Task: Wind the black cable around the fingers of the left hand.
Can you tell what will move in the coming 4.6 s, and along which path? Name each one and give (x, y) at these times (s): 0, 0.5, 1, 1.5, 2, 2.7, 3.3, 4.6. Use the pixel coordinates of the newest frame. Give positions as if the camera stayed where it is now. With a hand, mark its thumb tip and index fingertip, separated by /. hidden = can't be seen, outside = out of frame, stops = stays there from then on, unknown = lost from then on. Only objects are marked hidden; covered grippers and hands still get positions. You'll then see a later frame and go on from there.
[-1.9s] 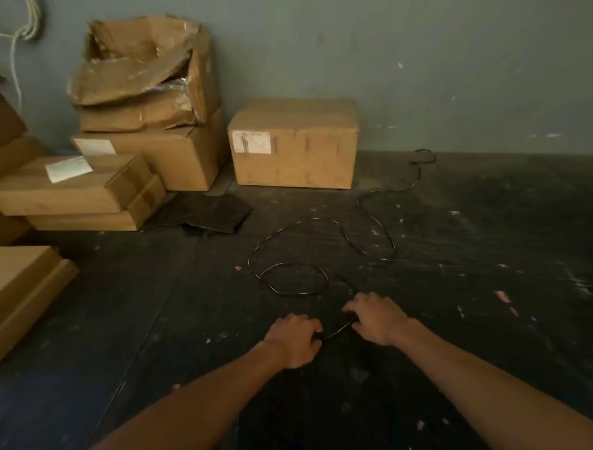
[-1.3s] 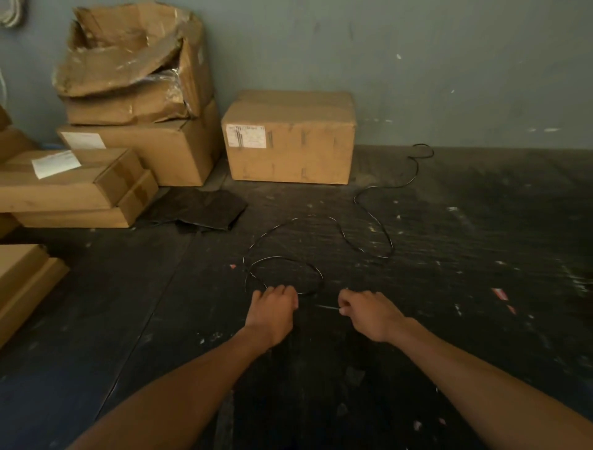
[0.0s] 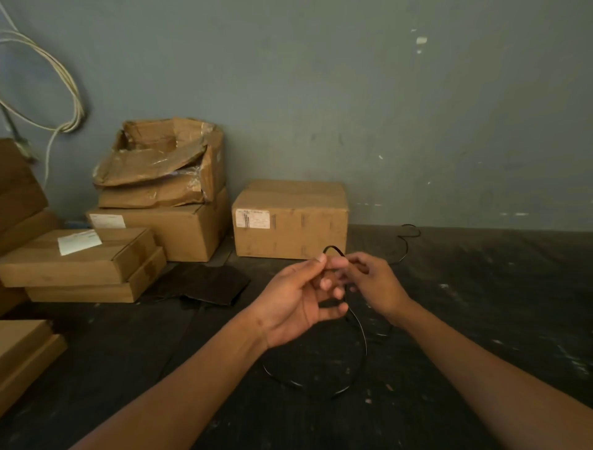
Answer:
black cable: (354, 315) (326, 314) (318, 286) (309, 271) (317, 276) (305, 224) (292, 229) (320, 240)
left hand: (327, 257)/(351, 262) (306, 195)/(332, 190) (287, 193)/(305, 184) (316, 247)/(343, 249) (327, 247)/(360, 246) (300, 161)/(328, 142) (281, 171)/(302, 155) (335, 206)/(370, 194)
right hand: (341, 263)/(337, 262) (316, 284)/(314, 295) (296, 286)/(287, 294) (327, 209)/(333, 210) (325, 204)/(326, 205) (305, 288)/(296, 297) (321, 283)/(327, 300) (305, 307)/(296, 315)

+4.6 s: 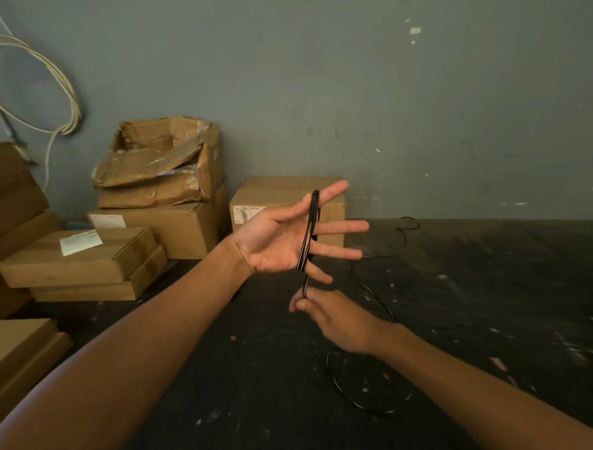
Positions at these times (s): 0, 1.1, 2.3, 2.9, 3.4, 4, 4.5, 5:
black cable: (309, 237) (317, 260) (286, 233) (296, 254) (304, 247) (296, 218) (276, 223) (281, 239)
left hand: (321, 203)/(355, 191) (328, 234)/(358, 225) (290, 199)/(313, 189) (309, 229)/(337, 220) (317, 223)/(356, 210) (299, 186)/(328, 171) (275, 194)/(298, 180) (284, 209)/(309, 197)
right hand: (297, 303)/(288, 310) (338, 185)/(341, 186) (285, 288)/(284, 298) (322, 180)/(323, 185) (341, 212)/(334, 220) (286, 305)/(278, 307) (294, 271)/(307, 293) (302, 253)/(327, 268)

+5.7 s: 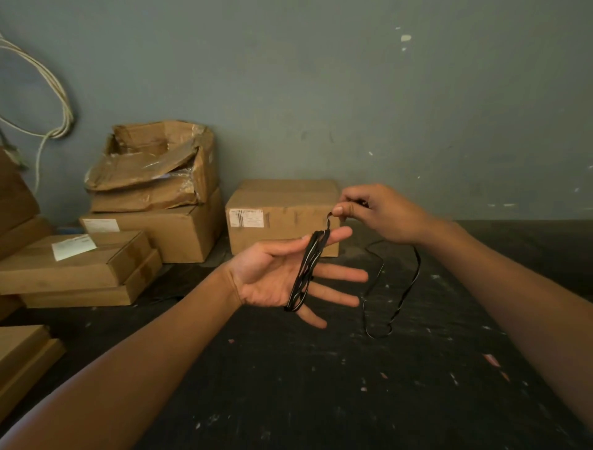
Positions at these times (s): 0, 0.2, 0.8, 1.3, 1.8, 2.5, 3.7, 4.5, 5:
black cable: (307, 271) (312, 264) (299, 224) (291, 239) (314, 266) (315, 234) (296, 246) (308, 259) (310, 261)
left hand: (320, 246)/(354, 238) (324, 238)/(362, 231) (302, 193)/(330, 180) (290, 210)/(309, 199) (321, 244)/(347, 239) (323, 207)/(359, 198) (304, 221)/(326, 215) (319, 239)/(346, 230) (326, 241)/(354, 233)
right hand: (330, 208)/(336, 219) (332, 244)/(327, 248) (290, 296)/(285, 301) (294, 262)/(306, 276) (331, 201)/(333, 199) (318, 278)/(303, 280) (318, 235)/(326, 248) (328, 206)/(328, 212) (331, 205)/(330, 214)

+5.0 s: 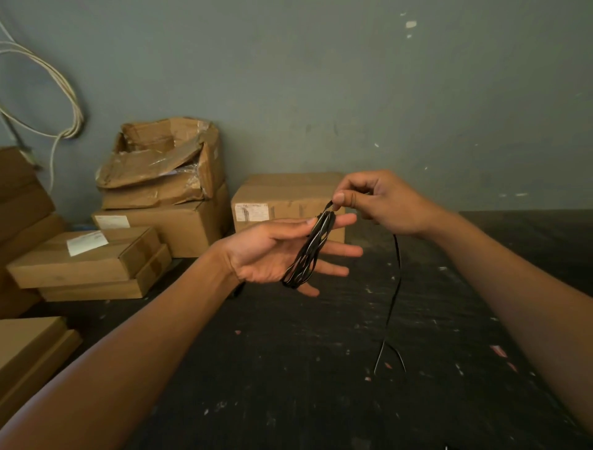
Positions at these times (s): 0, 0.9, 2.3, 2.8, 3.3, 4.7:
black cable: (309, 251) (292, 219) (298, 208) (281, 203) (287, 241) (296, 249)
left hand: (324, 230)/(353, 223) (296, 193)/(321, 182) (308, 185)/(346, 169) (282, 177)/(311, 163) (287, 217)/(310, 207) (297, 213)/(346, 219)
right hand: (330, 195)/(329, 203) (289, 287)/(302, 309) (324, 242)/(327, 265) (290, 309)/(299, 325) (297, 242)/(309, 259) (326, 224)/(318, 225)

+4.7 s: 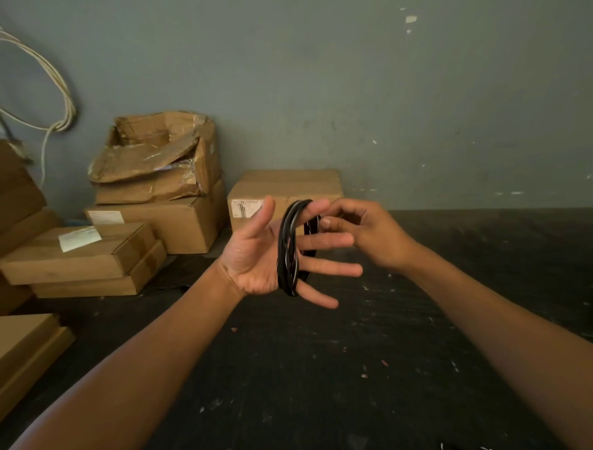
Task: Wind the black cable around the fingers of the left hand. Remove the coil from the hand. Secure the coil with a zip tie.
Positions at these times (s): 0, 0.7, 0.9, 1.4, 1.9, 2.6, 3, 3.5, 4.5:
black cable: (293, 247) (291, 206) (290, 212) (313, 248) (314, 254) (318, 270) (320, 285) (344, 346) (359, 405)
short black cable tie: (442, 445) (442, 445) (442, 445) (442, 445) (442, 445) (442, 445) (442, 445) (442, 445) (412, 392)
left hand: (295, 210)/(344, 216) (269, 185)/(267, 194) (270, 195)/(271, 206) (280, 218)/(303, 219) (284, 224)/(295, 231) (296, 239)/(310, 252) (313, 248)/(323, 267) (350, 303)/(343, 325) (362, 364)/(363, 373)
right hand: (324, 221)/(315, 222) (322, 209)/(306, 202) (316, 211)/(307, 199) (324, 227)/(311, 215) (322, 234)/(315, 216) (330, 241)/(317, 233) (331, 253)/(319, 240) (360, 307)/(352, 295) (411, 402)/(409, 387)

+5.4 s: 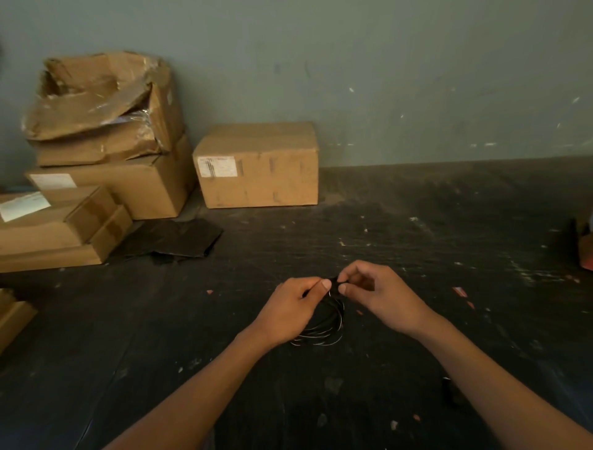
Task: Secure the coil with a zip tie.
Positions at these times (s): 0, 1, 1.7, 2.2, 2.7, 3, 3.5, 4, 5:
black cable: (321, 317) (318, 317) (316, 280) (316, 280) (312, 287) (308, 297) (314, 306) (314, 311) (325, 275)
short black cable tie: (336, 284) (336, 289) (321, 306) (316, 258) (311, 264) (311, 274) (316, 282) (318, 283) (352, 278)
left hand: (326, 281)/(324, 303) (326, 286)/(329, 306) (307, 256)/(308, 263) (310, 268)/(309, 262) (305, 273)/(307, 272) (303, 277)/(305, 277) (309, 281)/(313, 282) (312, 284)/(315, 287) (305, 273)/(315, 272)
right hand: (339, 286)/(337, 283) (342, 280)/(344, 295) (307, 294)/(303, 301) (321, 278)/(314, 276) (319, 289)/(310, 286) (320, 284)/(316, 277) (320, 277)/(319, 275) (319, 275)/(313, 260) (359, 277)/(352, 271)

